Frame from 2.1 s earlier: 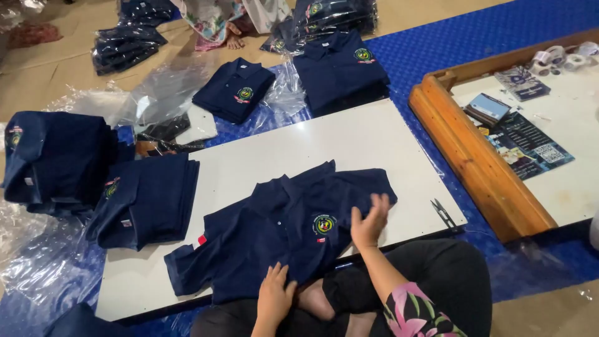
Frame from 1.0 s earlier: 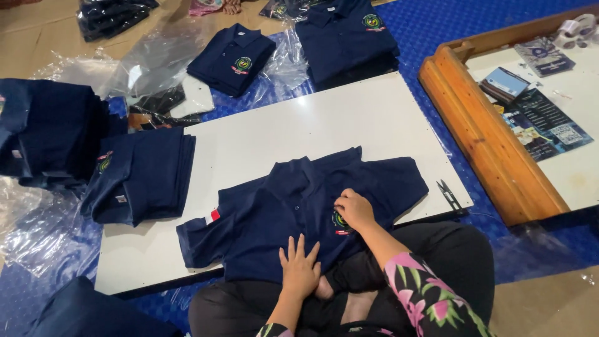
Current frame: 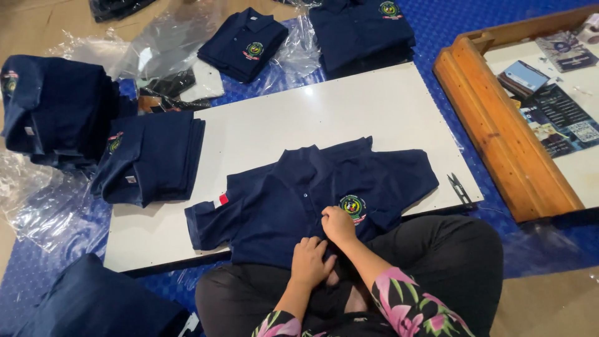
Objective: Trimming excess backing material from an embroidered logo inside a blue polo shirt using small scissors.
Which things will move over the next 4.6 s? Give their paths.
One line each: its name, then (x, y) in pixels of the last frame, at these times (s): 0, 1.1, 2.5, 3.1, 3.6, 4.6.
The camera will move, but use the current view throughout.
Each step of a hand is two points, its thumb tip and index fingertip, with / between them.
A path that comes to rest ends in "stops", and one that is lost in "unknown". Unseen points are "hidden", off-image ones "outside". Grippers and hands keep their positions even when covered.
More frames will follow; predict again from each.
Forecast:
navy polo shirt with embroidered logo: (309, 204) (314, 206) (312, 211) (327, 203) (331, 199) (321, 198)
left hand: (334, 257)/(327, 243) (324, 221)/(306, 215) (245, 248)/(254, 239) (265, 230)/(265, 233) (259, 226)/(270, 219) (273, 226)/(276, 229)
right hand: (327, 217)/(325, 215) (339, 214)/(338, 215) (307, 226)/(299, 218) (349, 194)/(342, 185) (340, 239)/(338, 206) (333, 176)/(332, 178)

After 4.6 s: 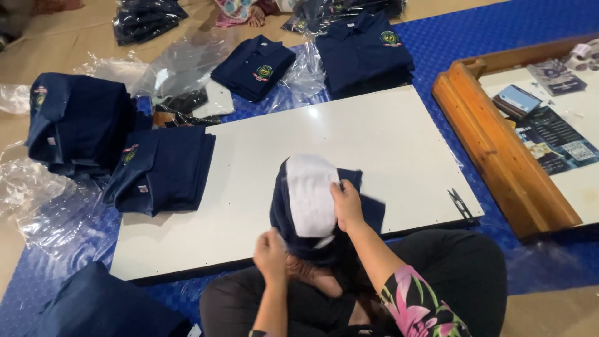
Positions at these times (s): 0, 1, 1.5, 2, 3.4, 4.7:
small black scissors: (460, 205) (460, 205) (445, 194) (415, 186) (341, 224) (341, 235)
left hand: (273, 232)/(276, 236) (316, 250)/(307, 237) (301, 238)/(301, 243) (309, 239)/(305, 239) (309, 224)/(307, 218) (315, 212)/(318, 219)
right hand: (332, 184)/(332, 187) (407, 182)/(414, 178) (446, 196)/(447, 192) (415, 192)/(418, 189) (331, 231)/(329, 229) (338, 225)/(331, 237)

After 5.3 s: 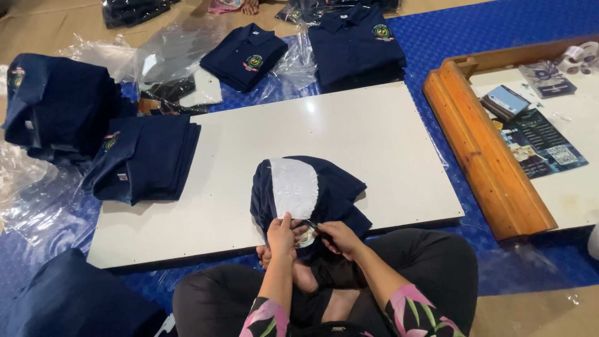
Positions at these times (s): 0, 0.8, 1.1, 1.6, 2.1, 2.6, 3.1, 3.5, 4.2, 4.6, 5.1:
small black scissors: (320, 233) (317, 228) (313, 228) (308, 227) (307, 226) (305, 226) (305, 227) (306, 228) (309, 233) (309, 232) (315, 230)
left hand: (285, 212)/(287, 219) (277, 219)/(282, 224) (274, 220)/(279, 225) (276, 219)/(280, 224) (275, 219)/(278, 223) (290, 221)/(280, 222) (283, 220)/(280, 224) (285, 221)/(280, 226) (288, 224)/(281, 228) (291, 222)/(285, 226) (299, 216)/(296, 221)
right hand: (319, 225)/(319, 234) (312, 221)/(314, 230) (311, 223)/(312, 232) (308, 223)/(310, 231) (308, 222)/(309, 230) (307, 224)/(309, 231) (308, 224)/(309, 231) (308, 224)/(309, 231) (306, 225)/(306, 234) (309, 226)/(308, 235) (317, 222)/(314, 231)

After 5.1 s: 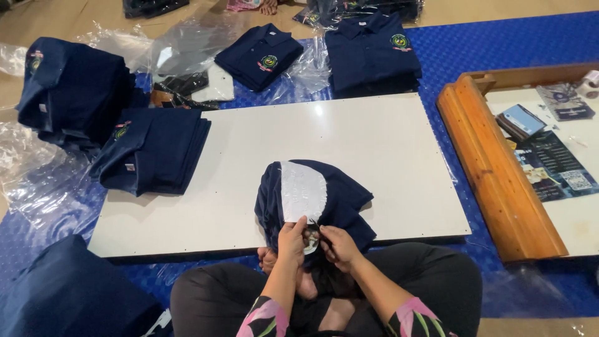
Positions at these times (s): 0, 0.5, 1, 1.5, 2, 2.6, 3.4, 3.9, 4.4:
small black scissors: (319, 233) (322, 237) (333, 223) (326, 225) (324, 229) (322, 239) (331, 231) (325, 234) (326, 233)
left hand: (304, 217)/(301, 223) (303, 216)/(306, 227) (308, 215)/(306, 226) (315, 220)/(315, 230) (312, 217)/(309, 225) (306, 217)/(311, 229) (317, 217)/(326, 229) (311, 211)/(316, 221) (310, 216)/(317, 231)
right hand: (322, 225)/(319, 234) (326, 227)/(317, 236) (323, 223)/(322, 222) (318, 225)/(322, 227) (317, 231)/(313, 229) (327, 229)/(317, 242) (337, 224)/(325, 234) stops

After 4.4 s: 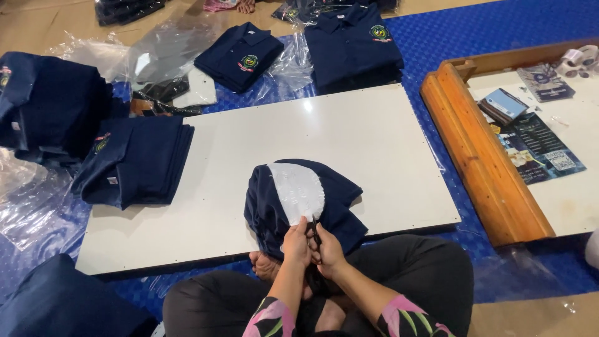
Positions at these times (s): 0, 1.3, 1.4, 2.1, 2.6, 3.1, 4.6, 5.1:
small black scissors: (315, 233) (308, 235) (307, 236) (307, 230) (300, 236) stops
left hand: (299, 217)/(306, 231) (291, 233)/(292, 239) (292, 233)/(290, 237) (293, 237)/(288, 237) (286, 241)/(282, 237) (284, 236)/(282, 235) (288, 240)/(284, 230) (293, 238)/(290, 232)
right hand: (321, 224)/(311, 236) (309, 232)/(314, 245) (309, 233)/(313, 246) (309, 227)/(309, 236) (304, 233)/(309, 244) (299, 232)/(303, 244) stops

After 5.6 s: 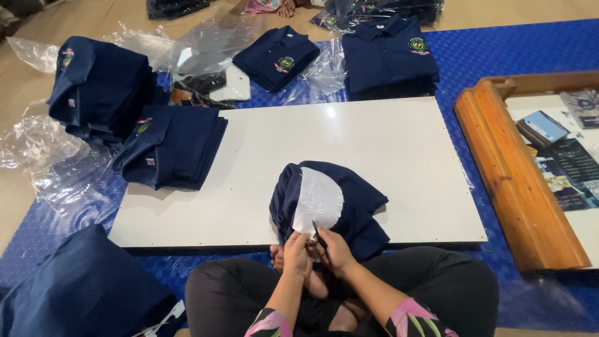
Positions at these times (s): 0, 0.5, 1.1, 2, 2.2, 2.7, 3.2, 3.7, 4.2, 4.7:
small black scissors: (319, 236) (317, 237) (318, 230) (321, 226) (320, 225) (323, 229) (332, 240) (314, 228) stops
left hand: (307, 235)/(311, 229) (300, 220)/(302, 232) (307, 223)/(308, 235) (313, 226)/(314, 236) (307, 227)/(309, 235) (303, 225)/(299, 223) (294, 242)/(299, 237) (293, 222)/(291, 227) (296, 219)/(291, 222) (300, 224)/(294, 224)
right hand: (323, 229)/(315, 242) (316, 225)/(314, 238) (318, 218)/(318, 243) (320, 215)/(321, 239) (320, 217)/(318, 235) (325, 228)/(327, 239) (335, 238)/(335, 246) (314, 224)/(310, 230) (312, 224)/(314, 238) (315, 219)/(314, 229)

